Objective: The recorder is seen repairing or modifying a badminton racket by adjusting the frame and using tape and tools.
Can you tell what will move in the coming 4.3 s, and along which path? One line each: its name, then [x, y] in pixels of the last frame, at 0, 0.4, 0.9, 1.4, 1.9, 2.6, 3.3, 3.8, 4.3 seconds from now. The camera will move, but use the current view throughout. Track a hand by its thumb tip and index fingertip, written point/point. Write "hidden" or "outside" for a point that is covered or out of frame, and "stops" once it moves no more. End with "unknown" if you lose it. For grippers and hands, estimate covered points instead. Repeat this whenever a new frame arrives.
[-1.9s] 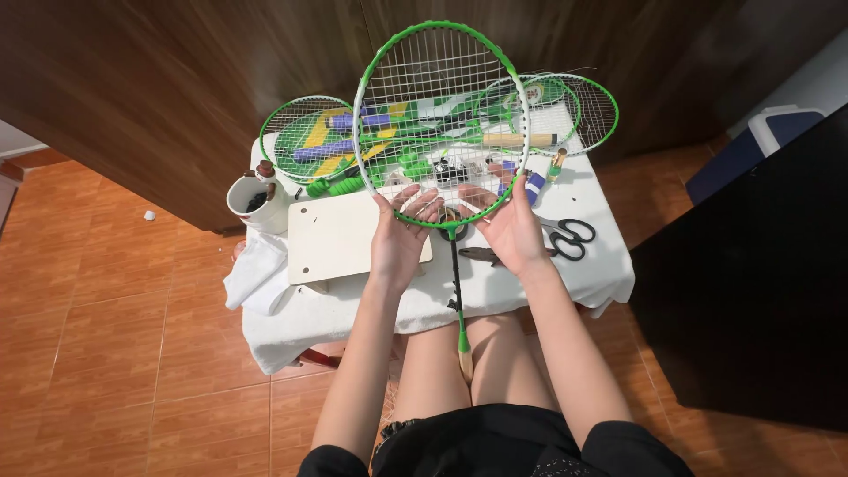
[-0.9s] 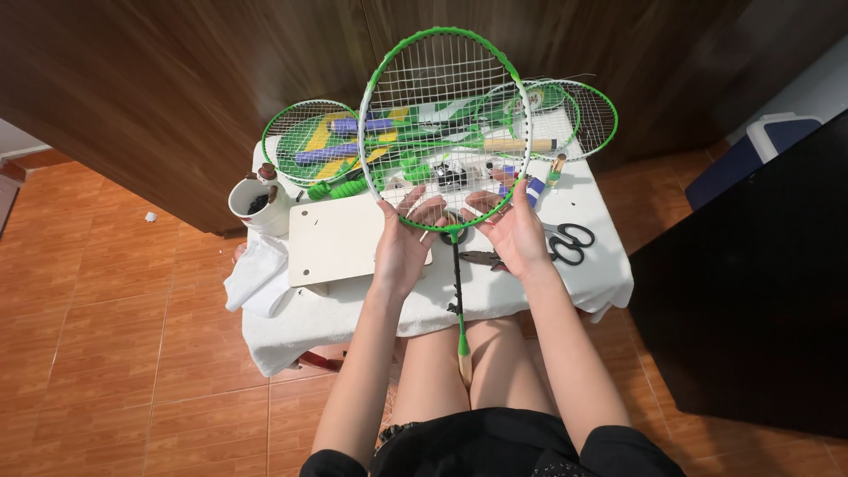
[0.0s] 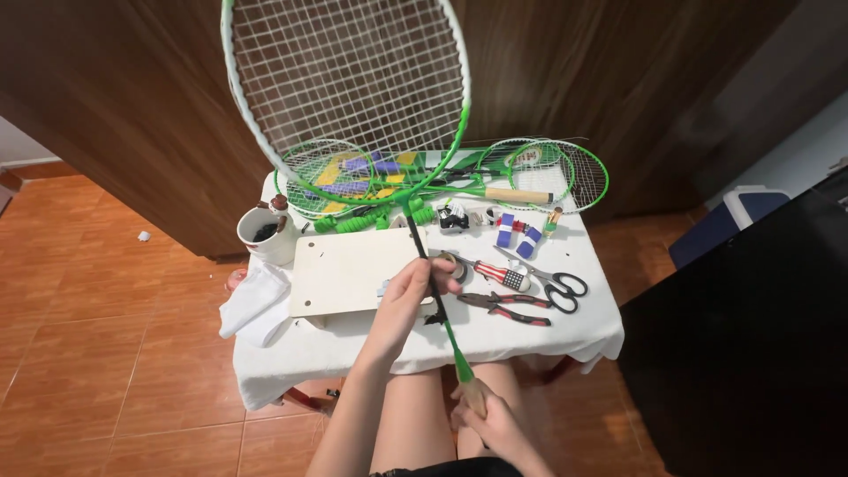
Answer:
green and white badminton racket with black-taped shaft: [408, 215] [469, 132] [476, 164] [465, 187] [436, 202] [415, 211] [423, 210] [435, 206] [435, 203]
crumpled strip of black tape: [435, 318] [476, 254] [485, 279] [493, 301] [455, 316] [436, 323] [426, 326] [440, 326] [433, 330]
left hand: [423, 262]/[452, 267] [434, 325]/[434, 302] [364, 373]/[372, 359] [359, 369]/[368, 360] [366, 365]/[377, 352] [446, 326]/[444, 318] [435, 323]/[439, 321] [430, 334]/[445, 323] [439, 340]/[435, 321]
right hand: [454, 409]/[450, 399] [484, 356]/[495, 336] [489, 360]/[508, 346] [517, 380]/[493, 398] [479, 394]/[470, 402] [463, 404]/[474, 381] [468, 421]/[435, 408] [470, 417]/[453, 395] [474, 405]/[453, 380]

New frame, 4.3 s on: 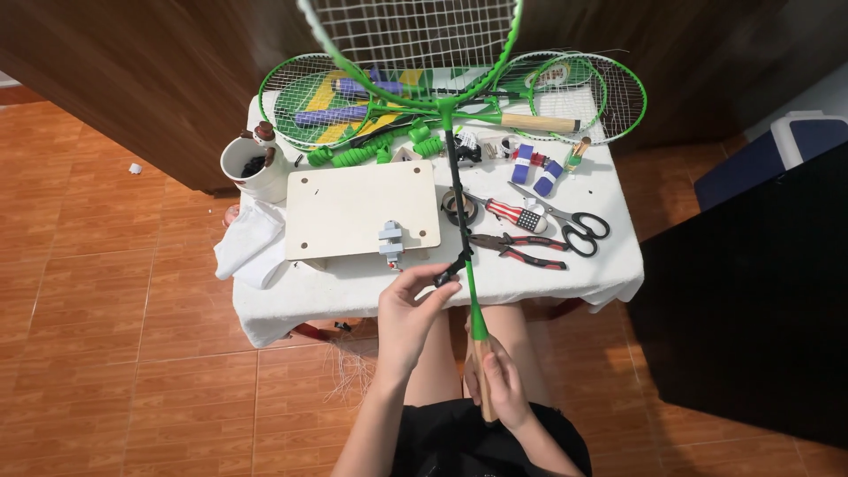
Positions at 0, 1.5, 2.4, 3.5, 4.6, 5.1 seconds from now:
green and white badminton racket with black-taped shaft: [449, 133] [453, 131] [444, 124] [397, 123] [422, 96] [432, 99]
crumpled strip of black tape: [447, 276] [460, 262] [445, 256] [436, 257] [450, 263] [449, 257]
left hand: [453, 287]/[448, 267] [455, 265]/[459, 258] [432, 259]/[442, 262] [463, 260]/[451, 232] [434, 228]/[447, 235] [457, 242]/[461, 235]
right hand: [488, 350]/[465, 325] [479, 366]/[470, 343] [501, 354]/[463, 347] [501, 344]/[474, 332] [498, 342]/[462, 344] [500, 343]/[468, 329]

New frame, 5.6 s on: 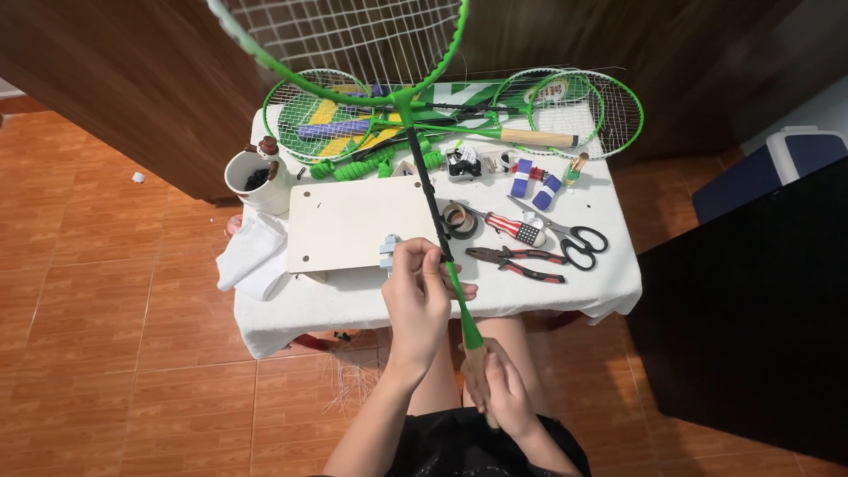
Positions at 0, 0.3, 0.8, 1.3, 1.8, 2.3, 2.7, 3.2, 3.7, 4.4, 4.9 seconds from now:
green and white badminton racket with black-taped shaft: [411, 129] [418, 129] [454, 122] [430, 131] [438, 130] [551, 105] [584, 105] [602, 109] [594, 112] [548, 116] [433, 154]
crumpled strip of black tape: [444, 276] [446, 284] [443, 279] [448, 260] [436, 282] [413, 264] [455, 276] [468, 274] [450, 270] [441, 270] hidden
left hand: [437, 252]/[441, 254] [432, 251]/[442, 253] [416, 257]/[466, 256] [441, 259]/[453, 254] [431, 257]/[443, 260] [429, 247]/[437, 234] [459, 277]/[461, 256] [464, 276]/[465, 249] [439, 288]/[446, 272] [461, 306]/[460, 269] [472, 270]/[475, 258]
right hand: [494, 351]/[464, 347] [504, 368]/[457, 373] [501, 357]/[451, 349] [492, 362]/[483, 336] [504, 348]/[465, 351] [536, 346]/[504, 322] [552, 348]/[515, 323] [565, 350]/[529, 323] [561, 350]/[524, 323] [545, 353]/[509, 326] [497, 365]/[481, 338]

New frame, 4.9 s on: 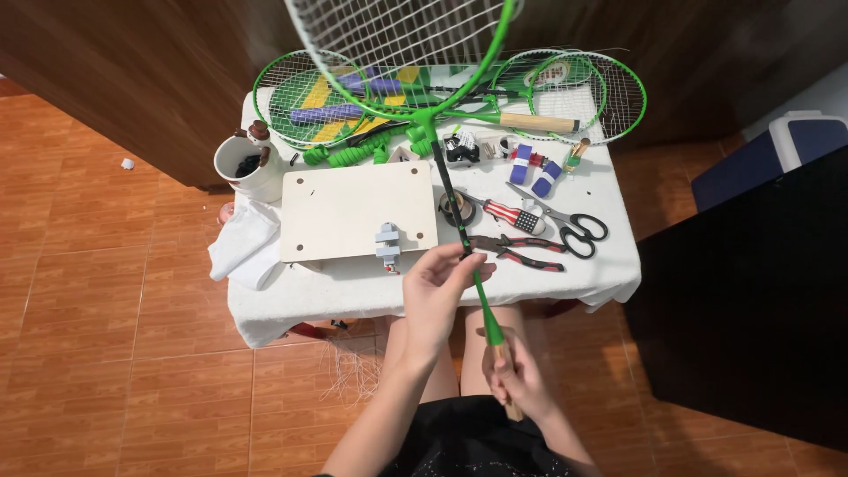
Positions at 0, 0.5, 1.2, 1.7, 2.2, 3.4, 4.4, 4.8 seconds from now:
green and white badminton racket with black-taped shaft: [433, 140] [434, 137] [436, 119] [458, 122] [456, 131] [463, 127] [466, 131] [449, 141]
left hand: [473, 261]/[476, 248] [443, 260]/[455, 263] [432, 244]/[455, 242] [481, 275]/[466, 242] [467, 273]/[474, 260] [486, 300]/[479, 265] [486, 296]/[480, 262] [466, 281]/[458, 283]
right hand: [497, 356]/[481, 329] [486, 370]/[459, 365] [488, 358]/[467, 346] [510, 352]/[476, 353] [514, 360]/[475, 362] [526, 365]/[480, 374] [525, 364]/[479, 368] [520, 367]/[475, 366]

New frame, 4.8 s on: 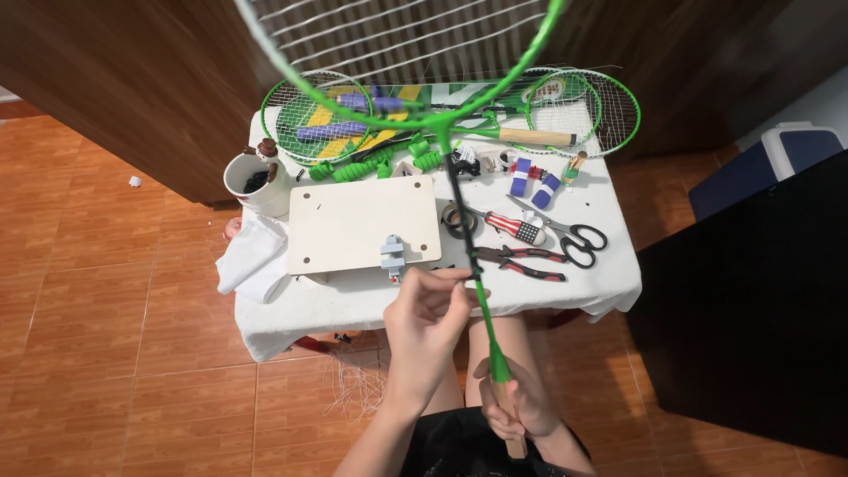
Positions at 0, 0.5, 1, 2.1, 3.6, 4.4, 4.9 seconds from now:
green and white badminton racket with black-taped shaft: [447, 152] [470, 141] [468, 145] [441, 139] [472, 144] [448, 155] [456, 160]
left hand: [464, 288]/[456, 291] [480, 297]/[484, 275] [474, 286]/[476, 264] [440, 258]/[448, 260] [476, 289]/[475, 260] [459, 276]/[465, 275] [454, 273]/[461, 274]
right hand: [520, 374]/[476, 374] [527, 373]/[482, 373] [513, 373]/[466, 372] [510, 358]/[467, 357] [522, 359]/[479, 370] [533, 375]/[475, 395] [517, 399]/[473, 399]

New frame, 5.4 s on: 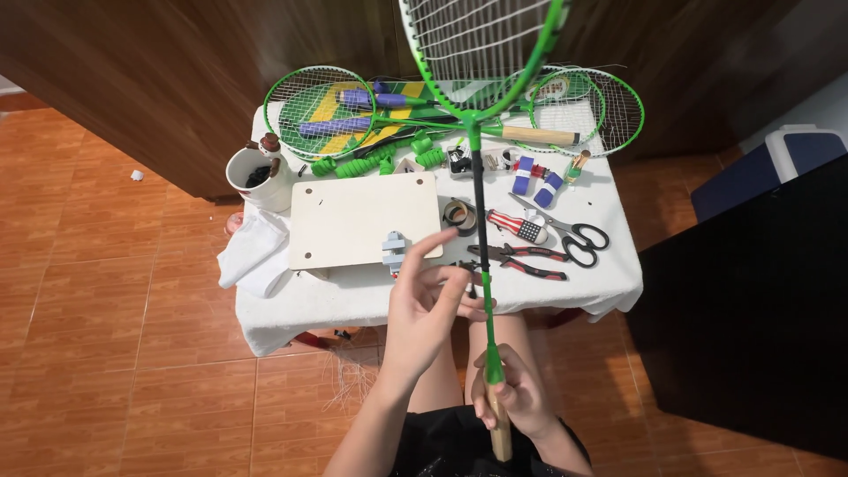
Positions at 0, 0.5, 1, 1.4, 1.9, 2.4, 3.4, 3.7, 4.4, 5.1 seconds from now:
green and white badminton racket with black-taped shaft: [476, 150] [439, 158] [432, 161] [484, 154] [471, 157] [466, 161] [460, 164] [469, 164] [459, 172] [446, 171]
left hand: [464, 274]/[454, 237] [451, 265]/[452, 265] [448, 258]/[454, 262] [466, 275]/[477, 259] [460, 283]/[467, 255] [464, 285]/[466, 259] [454, 270]/[459, 268] [454, 272]/[462, 269] [472, 279]/[470, 261] [448, 266]/[455, 266]
right hand: [504, 383]/[478, 368] [503, 371]/[471, 362] [513, 369]/[471, 384] [520, 366]/[482, 372] [517, 365]/[482, 368] [516, 366]/[480, 373] [510, 352]/[473, 364] [504, 375]/[480, 356] [504, 368]/[486, 350] [512, 371]/[483, 365]

